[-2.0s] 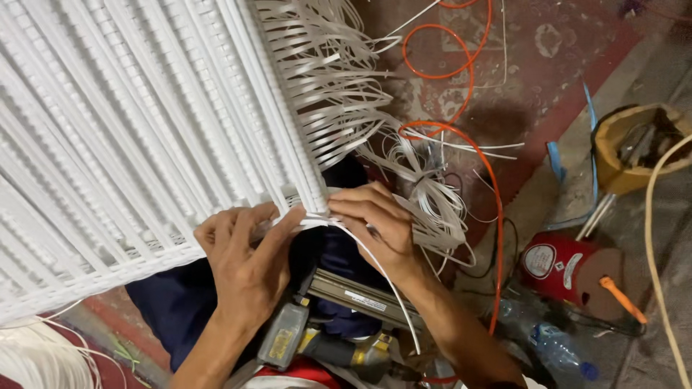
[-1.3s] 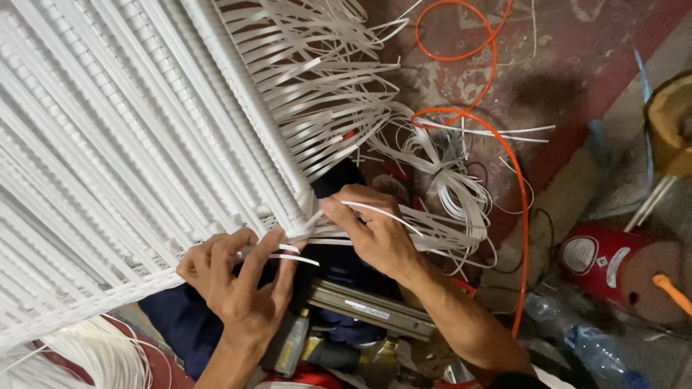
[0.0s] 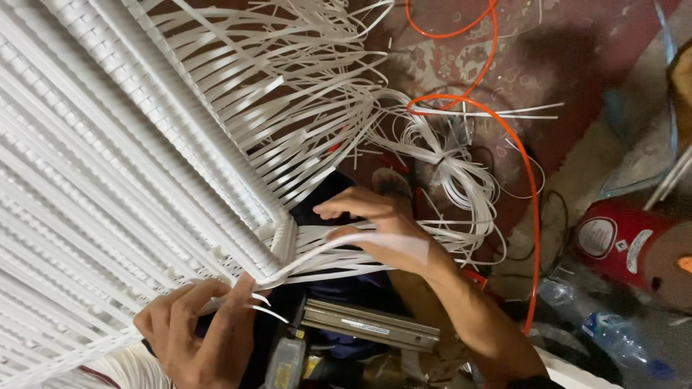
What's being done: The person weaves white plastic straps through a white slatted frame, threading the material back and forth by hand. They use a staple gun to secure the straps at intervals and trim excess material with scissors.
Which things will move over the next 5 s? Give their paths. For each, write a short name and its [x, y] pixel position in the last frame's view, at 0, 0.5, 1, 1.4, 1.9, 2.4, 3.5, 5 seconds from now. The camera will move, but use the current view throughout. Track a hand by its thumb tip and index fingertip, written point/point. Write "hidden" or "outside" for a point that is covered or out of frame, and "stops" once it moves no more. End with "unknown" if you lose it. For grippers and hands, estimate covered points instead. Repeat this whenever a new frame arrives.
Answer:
grey and yellow staple gun: [330, 348] [330, 348] [330, 348] [330, 348] [330, 348] [316, 341] [401, 228] [359, 344]
white plastic strap: [351, 239] [341, 284] [336, 250] [343, 218] [359, 211] [362, 245] [321, 221] [316, 185]
left hand: [238, 279]/[250, 274] [242, 280]/[245, 277] [245, 286]/[249, 274] [245, 281]/[252, 274] [302, 248]/[297, 248] [306, 250]/[320, 236] [306, 223]/[307, 223] [238, 229]/[238, 221]
right hand: [335, 232]/[318, 210] [311, 206]/[307, 208] [320, 243]/[315, 243] [349, 198]/[331, 209] [364, 198]/[345, 199] [335, 386]/[318, 353] [397, 274]/[404, 276] [300, 333]/[300, 301]

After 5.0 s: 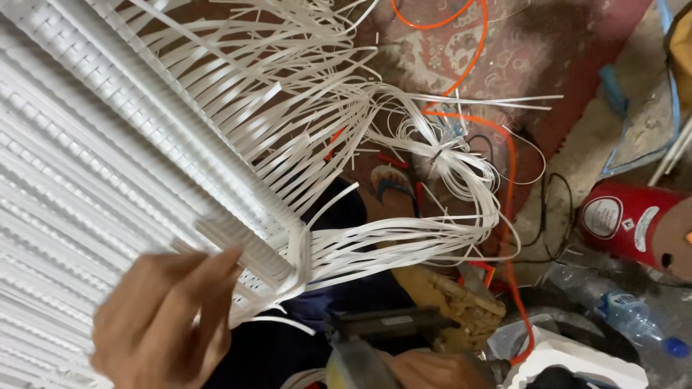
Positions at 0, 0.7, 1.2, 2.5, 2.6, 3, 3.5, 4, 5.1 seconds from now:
grey and yellow staple gun: [373, 351] [418, 242] [390, 214] [352, 338] stops
red-handled scissors: [391, 161] [391, 161] [391, 161] [391, 161] [391, 161] [393, 168] [395, 174] [424, 178] [357, 234]
white plastic strap: [322, 211] [322, 211] [322, 211] [322, 211] [322, 211] [322, 211] [322, 211] [322, 211] [348, 187]
left hand: [243, 261]/[243, 255] [272, 300]/[266, 301] [280, 305]/[272, 303] unknown
right hand: [313, 347]/[310, 314] [422, 293]/[406, 253] [394, 241]/[423, 246] [383, 358]/[370, 329] [462, 269]/[453, 249] [394, 169]/[391, 174] [408, 180]/[410, 163] [421, 184]/[420, 166] [398, 265]/[369, 234]

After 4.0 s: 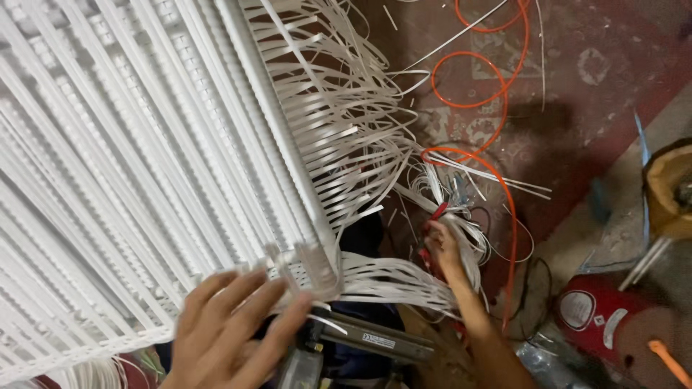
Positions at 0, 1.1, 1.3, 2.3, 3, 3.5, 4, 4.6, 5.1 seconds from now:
red-handled scissors: [432, 232] [392, 262] [387, 263] [442, 214] hidden hidden hidden hidden hidden
white plastic strap: [351, 221] [387, 221] [388, 225] hidden hidden hidden hidden hidden hidden
white plastic strap: hidden hidden hidden [378, 211] [343, 92] [421, 197] [390, 176] [282, 219] [286, 177]
left hand: [293, 302]/[303, 296] [365, 230]/[366, 228] [365, 235]/[368, 232] [282, 312]/[285, 299] [296, 280]/[314, 244] [375, 201]/[368, 197] [336, 194]/[337, 167] [257, 291]/[279, 288] [275, 262]/[268, 205]
right hand: [427, 237]/[430, 220] [411, 300]/[391, 266] [398, 297]/[364, 256] [382, 218]/[376, 217] [352, 287]/[346, 275] [379, 267]/[373, 259] [368, 271]/[366, 268] [336, 293]/[324, 282] [322, 295]/[318, 277]

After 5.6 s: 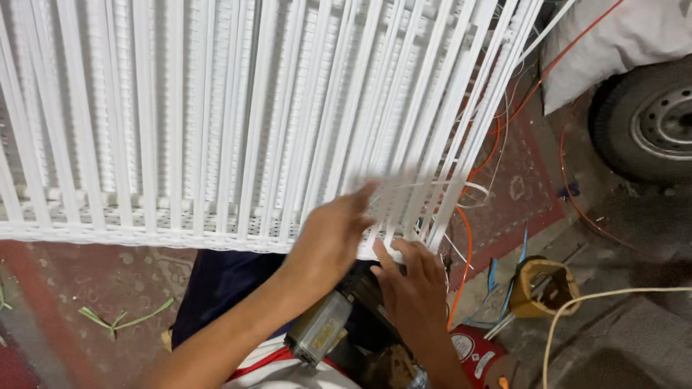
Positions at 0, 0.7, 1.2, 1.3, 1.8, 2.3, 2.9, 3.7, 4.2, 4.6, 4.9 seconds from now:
white plastic strap: [432, 184] [405, 189] [399, 195] [425, 201] [372, 198] [335, 195] [250, 183] [219, 128] [114, 99] [38, 147] outside
left hand: [359, 220]/[379, 183] [302, 215]/[310, 213] [290, 227]/[300, 218] [292, 222]/[303, 220] [249, 220]/[255, 203] [216, 215]/[227, 180] [141, 205]/[147, 217] [130, 155]/[139, 140] [64, 158]/[72, 134] [31, 154]/[35, 152] outside
right hand: [379, 268]/[378, 248] [338, 264]/[339, 242] [355, 258]/[348, 241] [339, 261]/[334, 240] [316, 260]/[308, 241] [280, 258]/[267, 236] [220, 261]/[213, 236] [163, 258]/[144, 220] [99, 261]/[72, 225] [25, 264]/[14, 225] [51, 252]/[20, 230]

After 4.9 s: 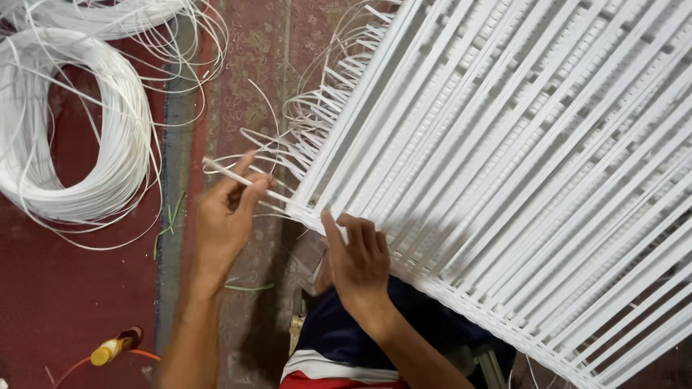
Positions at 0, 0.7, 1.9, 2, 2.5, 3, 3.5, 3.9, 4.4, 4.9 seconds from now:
white plastic strap: [247, 182] [235, 201] hidden hidden hidden hidden hidden hidden hidden hidden
white plastic strap: hidden hidden hidden hidden hidden hidden [582, 373] outside outside outside
left hand: [265, 183]/[264, 160] [219, 209]/[208, 214] [498, 355]/[526, 352] [528, 374]/[557, 371] [543, 377]/[582, 381] [549, 377]/[575, 376] outside outside/[606, 366] [619, 343]/[667, 329] [588, 313]/[611, 313]
right hand: [330, 236]/[326, 215] [403, 280]/[404, 259] [569, 380]/[555, 365] outside/[572, 376] [532, 346]/[520, 335] [527, 329]/[519, 322] [590, 381]/[592, 377] outside outside/[581, 379] [564, 383]/[585, 363]

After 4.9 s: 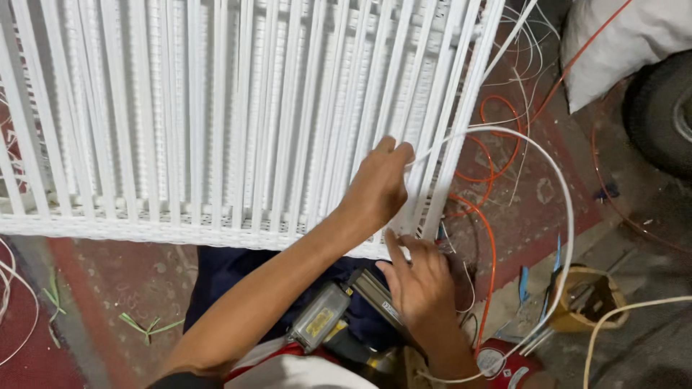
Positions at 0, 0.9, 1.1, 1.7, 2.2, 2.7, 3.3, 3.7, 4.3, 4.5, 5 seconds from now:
white plastic strap: [519, 135] [448, 186] [367, 165] [361, 176] [320, 172] [301, 167] [258, 166] [191, 164] [96, 142] outside [64, 200]
left hand: [386, 187]/[401, 176] [323, 188]/[330, 183] [317, 200]/[328, 174] [231, 200]/[240, 198] [212, 200]/[217, 207] [211, 203]/[208, 217] [181, 175]/[183, 185] [126, 191]/[123, 199] [87, 172]/[87, 154] outside [33, 230]/[45, 209]
right hand: [380, 266]/[388, 236] [323, 263]/[327, 230] [341, 263]/[332, 240] [279, 254]/[266, 229] [248, 254]/[243, 230] [241, 254]/[239, 232] [197, 266]/[195, 225] [169, 272]/[165, 231] [108, 270]/[105, 228] [124, 263]/[98, 246] [80, 226]/[106, 250]

